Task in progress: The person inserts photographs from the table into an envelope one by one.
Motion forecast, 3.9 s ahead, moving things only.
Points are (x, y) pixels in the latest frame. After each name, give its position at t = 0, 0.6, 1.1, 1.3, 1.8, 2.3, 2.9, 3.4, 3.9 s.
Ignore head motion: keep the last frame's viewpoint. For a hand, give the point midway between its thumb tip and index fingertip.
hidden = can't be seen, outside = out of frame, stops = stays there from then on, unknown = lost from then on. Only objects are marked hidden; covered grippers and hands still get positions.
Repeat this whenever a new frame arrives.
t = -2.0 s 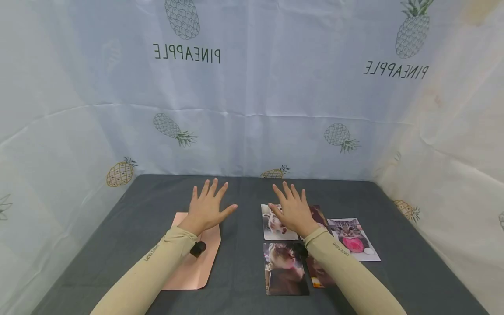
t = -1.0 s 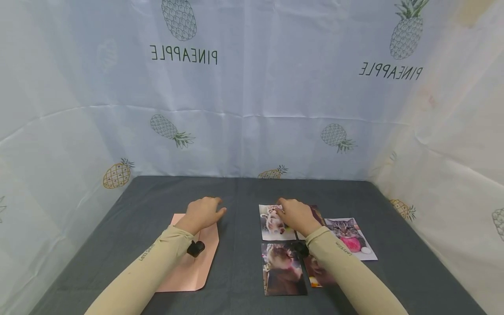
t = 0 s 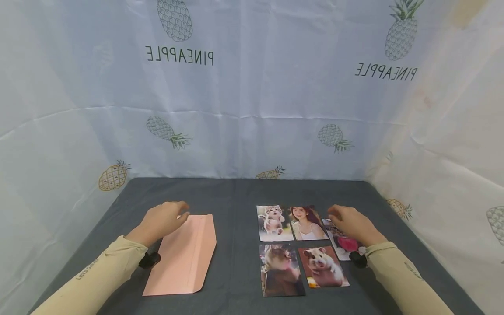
pink envelope: (183, 253) (183, 253) (183, 253) (183, 253) (182, 252) (190, 247) (207, 241) (217, 241) (224, 241)
left hand: (186, 215) (178, 241) (179, 256) unknown
right hand: (330, 219) (350, 235) (346, 242) stops

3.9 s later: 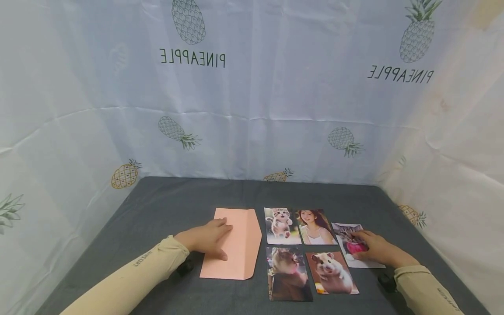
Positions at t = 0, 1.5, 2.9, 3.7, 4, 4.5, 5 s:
photo of tabby cat with pink ball: (356, 244) (356, 244) (356, 244) (355, 244) (356, 243) (364, 237) (354, 216)
right hand: (356, 249) (355, 249) (361, 231) (363, 233) (366, 232) (373, 223) (367, 200)

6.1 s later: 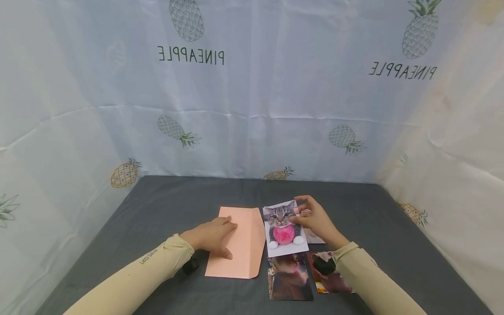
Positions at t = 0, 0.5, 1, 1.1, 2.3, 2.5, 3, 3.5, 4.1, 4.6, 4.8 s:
photo of tabby cat with pink ball: (284, 228) (272, 235) (270, 235) (269, 234) (263, 236) (262, 236) (262, 237) (261, 238) (256, 239) stops
right hand: (294, 210) (280, 216) (277, 217) (276, 217) (269, 218) (269, 219) (274, 226) (274, 227) (267, 229) (260, 230) (259, 232)

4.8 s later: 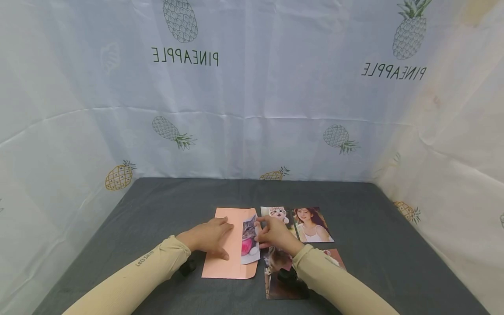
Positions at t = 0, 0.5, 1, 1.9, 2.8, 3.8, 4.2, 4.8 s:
right hand: (255, 232) (250, 236) (248, 238) (244, 239) (243, 241) (252, 222) (292, 219) (337, 243)

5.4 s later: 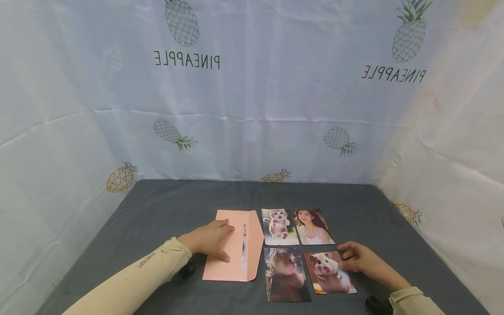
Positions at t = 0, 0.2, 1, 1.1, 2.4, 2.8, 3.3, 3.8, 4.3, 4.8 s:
hamster photo: (329, 272) (329, 272) (329, 274) (329, 274) (332, 274) (325, 261) (298, 246) (274, 235) (266, 233) (262, 233)
right hand: (343, 261) (343, 262) (340, 264) (340, 264) (341, 257) (333, 240) (311, 226) (286, 219) (273, 217) (269, 218)

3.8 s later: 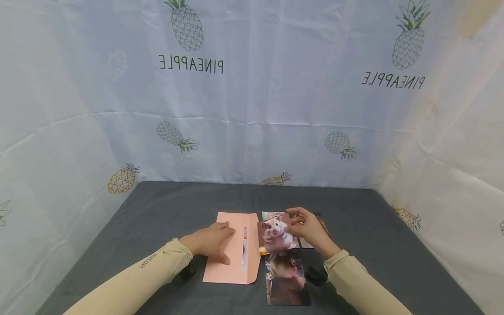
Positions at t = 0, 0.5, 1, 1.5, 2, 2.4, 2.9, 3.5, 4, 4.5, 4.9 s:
hamster photo: (277, 234) (268, 233) (264, 233) (261, 234) (257, 238) (256, 239) (254, 241) (253, 243) (251, 244) stops
right hand: (286, 222) (274, 220) (270, 220) (268, 222) (263, 229) (264, 230) (262, 232) (258, 234) (254, 237) (251, 237) (249, 238)

